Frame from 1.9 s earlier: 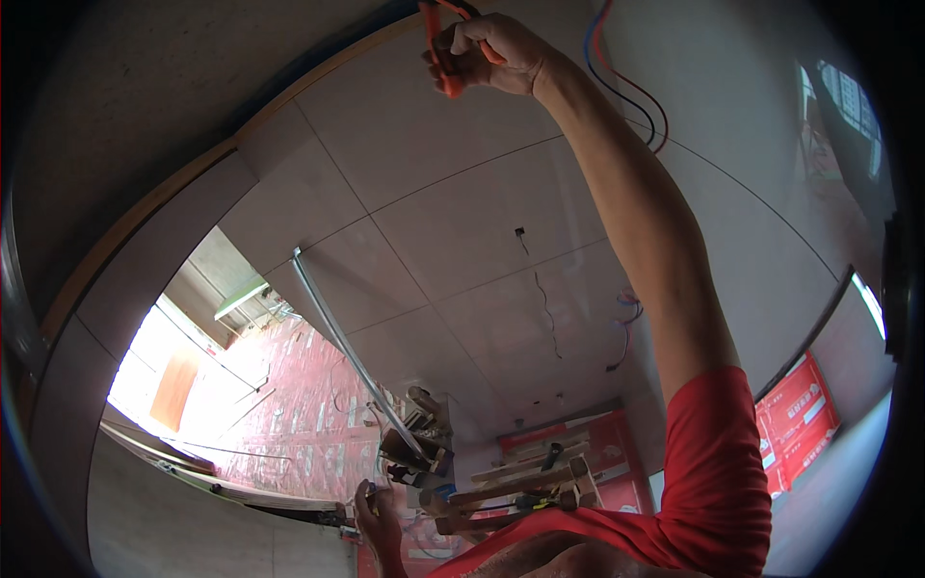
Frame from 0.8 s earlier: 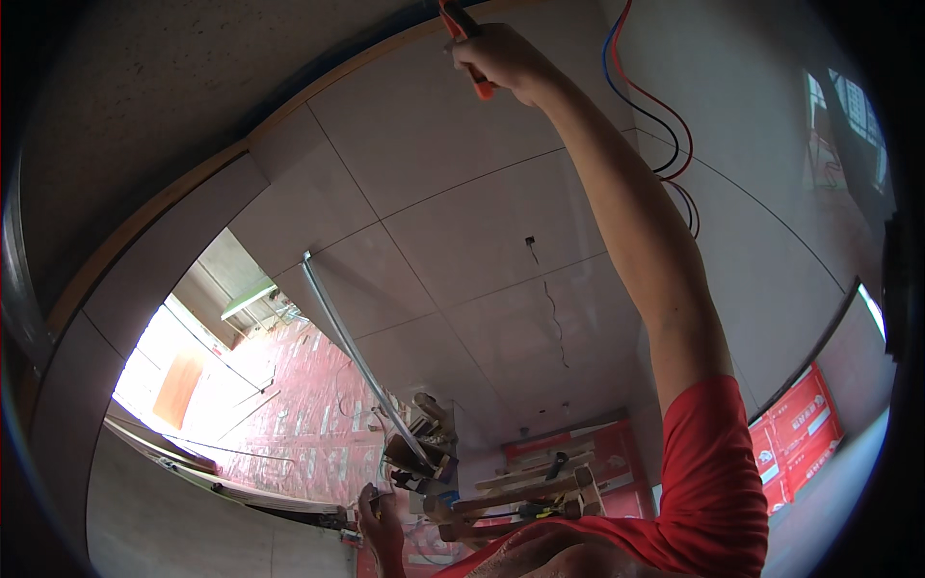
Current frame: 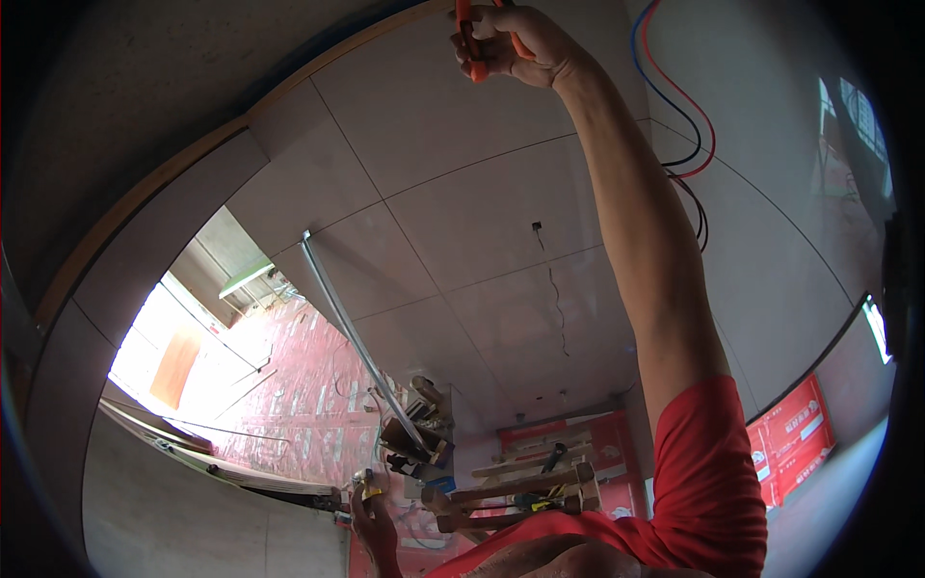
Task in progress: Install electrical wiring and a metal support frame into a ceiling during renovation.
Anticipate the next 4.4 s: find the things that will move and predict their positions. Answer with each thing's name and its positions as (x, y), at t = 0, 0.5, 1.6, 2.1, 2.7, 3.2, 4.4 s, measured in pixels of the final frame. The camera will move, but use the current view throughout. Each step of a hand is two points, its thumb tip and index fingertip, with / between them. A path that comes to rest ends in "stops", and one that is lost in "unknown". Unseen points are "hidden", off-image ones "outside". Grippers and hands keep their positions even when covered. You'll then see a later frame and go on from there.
orange-handled pliers: (483, 20) (495, 6) (483, 20) (483, 2) (486, 17) (479, 8) outside
right hand: (472, 28)/(470, 37) (484, 19)/(498, 35) (458, 17)/(463, 33) (475, 20)/outside (478, 30)/(468, 34) (479, 28)/(457, 27) (491, 19)/(473, 21)

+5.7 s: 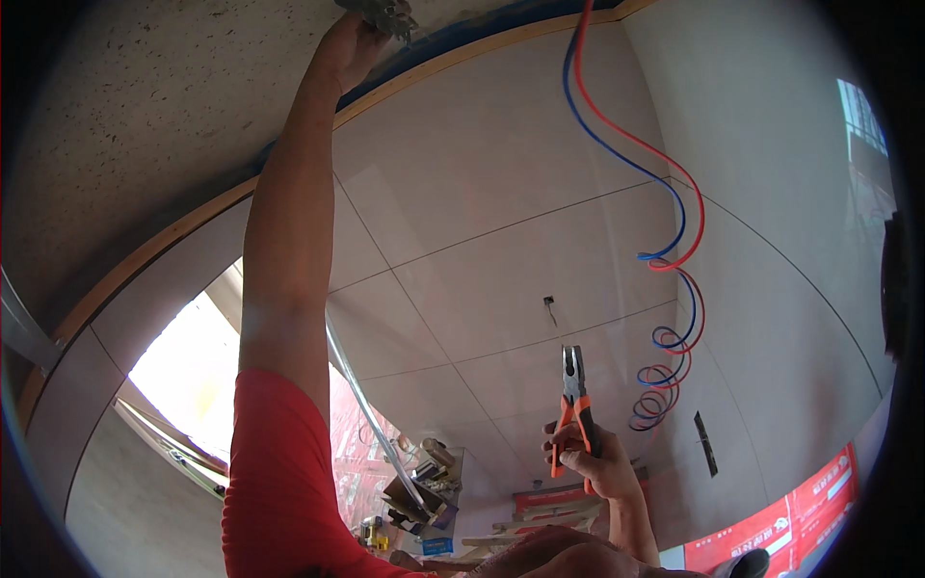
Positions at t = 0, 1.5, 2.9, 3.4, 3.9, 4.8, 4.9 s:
orange-handled pliers: (574, 410) (452, 48) (507, 277) (335, 522) (406, 509) hidden hidden
long silver metal channel: (364, 407) (364, 407) (364, 407) (364, 407) (364, 407) (369, 432) (367, 419)
left hand: (360, 10)/outside outside (419, 173)/(441, 200) (340, 515)/(346, 513) (410, 507)/(415, 511) (402, 440)/(406, 440) (400, 441)/(404, 441)
right hand: (567, 457)/(557, 440) (453, 87)/(475, 108) (477, 267)/(471, 261) (418, 531)/(413, 508) (548, 577)/(558, 573) outside/(556, 577) outside

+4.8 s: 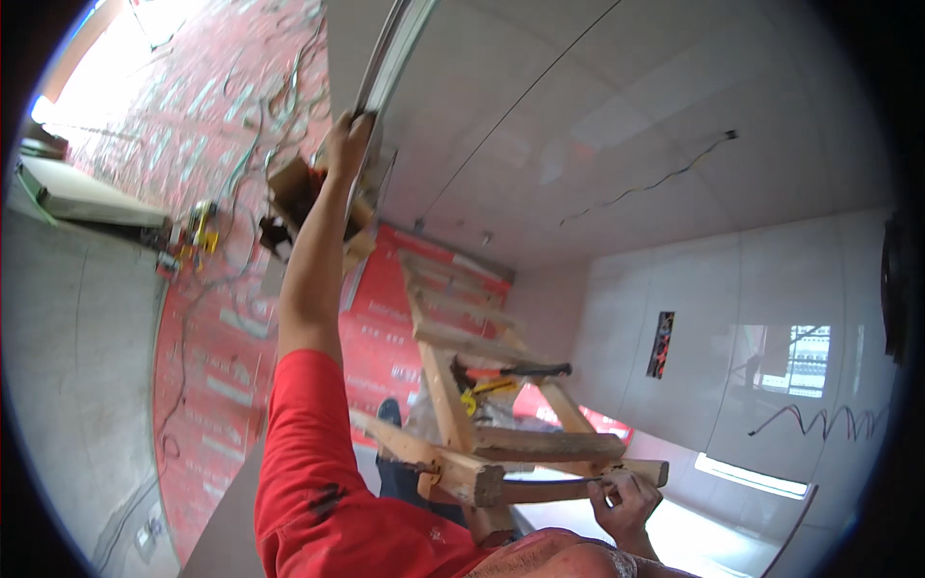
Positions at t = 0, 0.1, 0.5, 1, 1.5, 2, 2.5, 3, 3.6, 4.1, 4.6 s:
long silver metal channel: (379, 79) (397, 54) (679, 108) hidden hidden hidden hidden hidden hidden hidden hidden
left hand: (364, 117)/(364, 118) (361, 116)/(362, 119) (339, 228)/(355, 218) unknown
right hand: (591, 485)/(608, 484) (592, 487)/(608, 486) (620, 470)/(616, 460) unknown

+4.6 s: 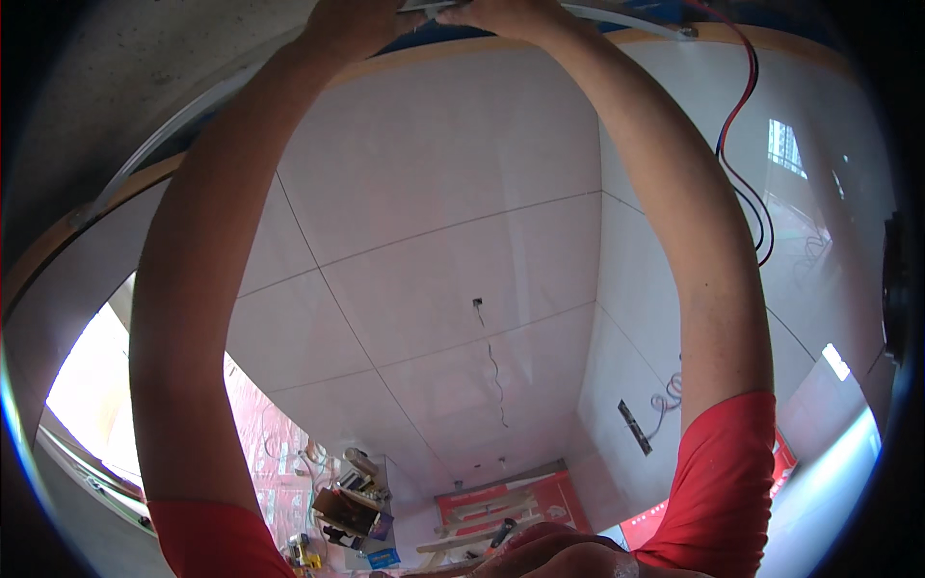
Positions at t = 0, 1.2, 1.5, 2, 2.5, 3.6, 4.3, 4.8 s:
long silver metal channel: (412, 9) (364, 22) stops
red and blue wires: (752, 210) (752, 210) (578, 252) (551, 206) (574, 117) outside outside (238, 24)
left hand: (418, 14)/outside (446, 174)/(470, 122) (495, 299)/(481, 229) (535, 366)/(578, 389) (550, 66)/(570, 96) outside (207, 89)/(204, 90) (79, 251)/(79, 239)
right hand: (439, 10)/outside (679, 360)/(819, 294) (548, 274)/(585, 228) (579, 142)/(581, 143) (575, 132)/(560, 122) outside outside/(590, 6) outside

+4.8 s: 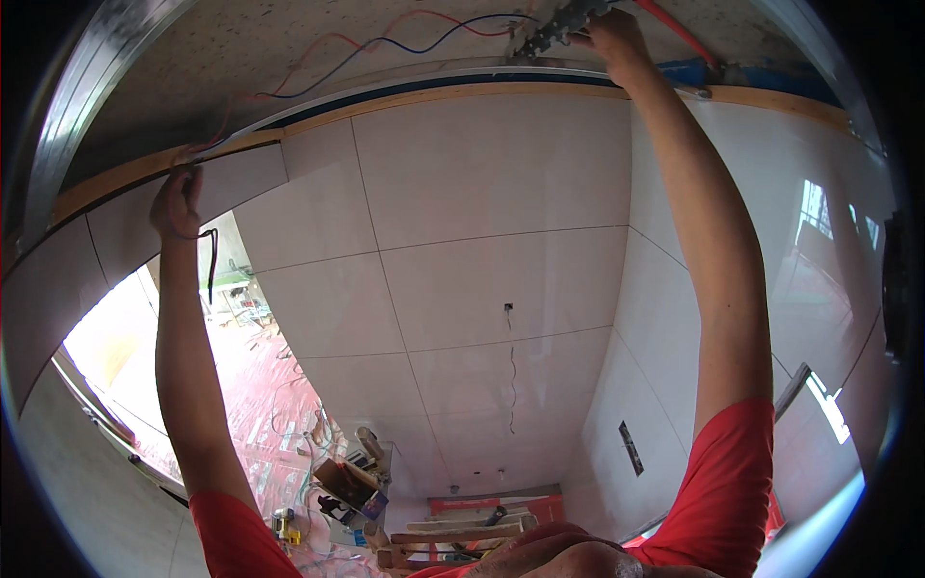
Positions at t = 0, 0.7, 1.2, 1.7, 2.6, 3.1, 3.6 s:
red and blue wires: (369, 43) (361, 177) (419, 179) (447, 180) (393, 88) (394, 35) (341, 33)
left hand: (171, 180)/(172, 171) (305, 375)/(310, 374) (466, 250)/(450, 212) (416, 126)/(418, 118) (354, 56)/(362, 50) (341, 50)/(342, 57) (341, 36)/(347, 44)
right hand: (574, 8)/(567, 10) (417, 46)/(417, 61) (370, 62)/(377, 89) (428, 164)/(507, 194) (343, 257)/(395, 246) (453, 26)/outside outside

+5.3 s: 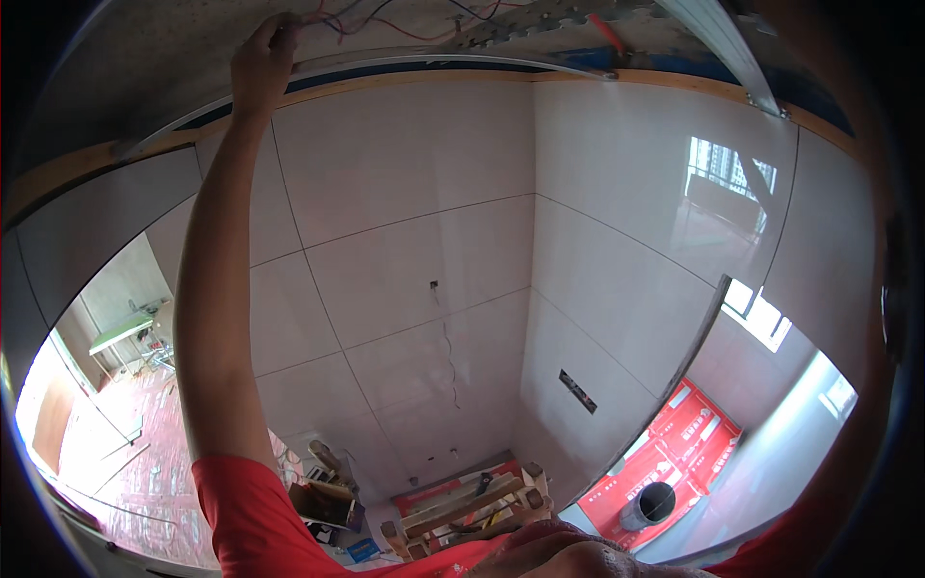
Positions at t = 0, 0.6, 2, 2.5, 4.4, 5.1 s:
red and blue wires: (354, 20) (303, 68) (297, 54) (343, 41) (333, 41) (370, 27)
left hand: (292, 30)/(299, 22) (237, 41)/(238, 40) (253, 60)/(254, 53) (291, 63)/(279, 62) (292, 64)/(306, 46) (314, 60)/(314, 45)

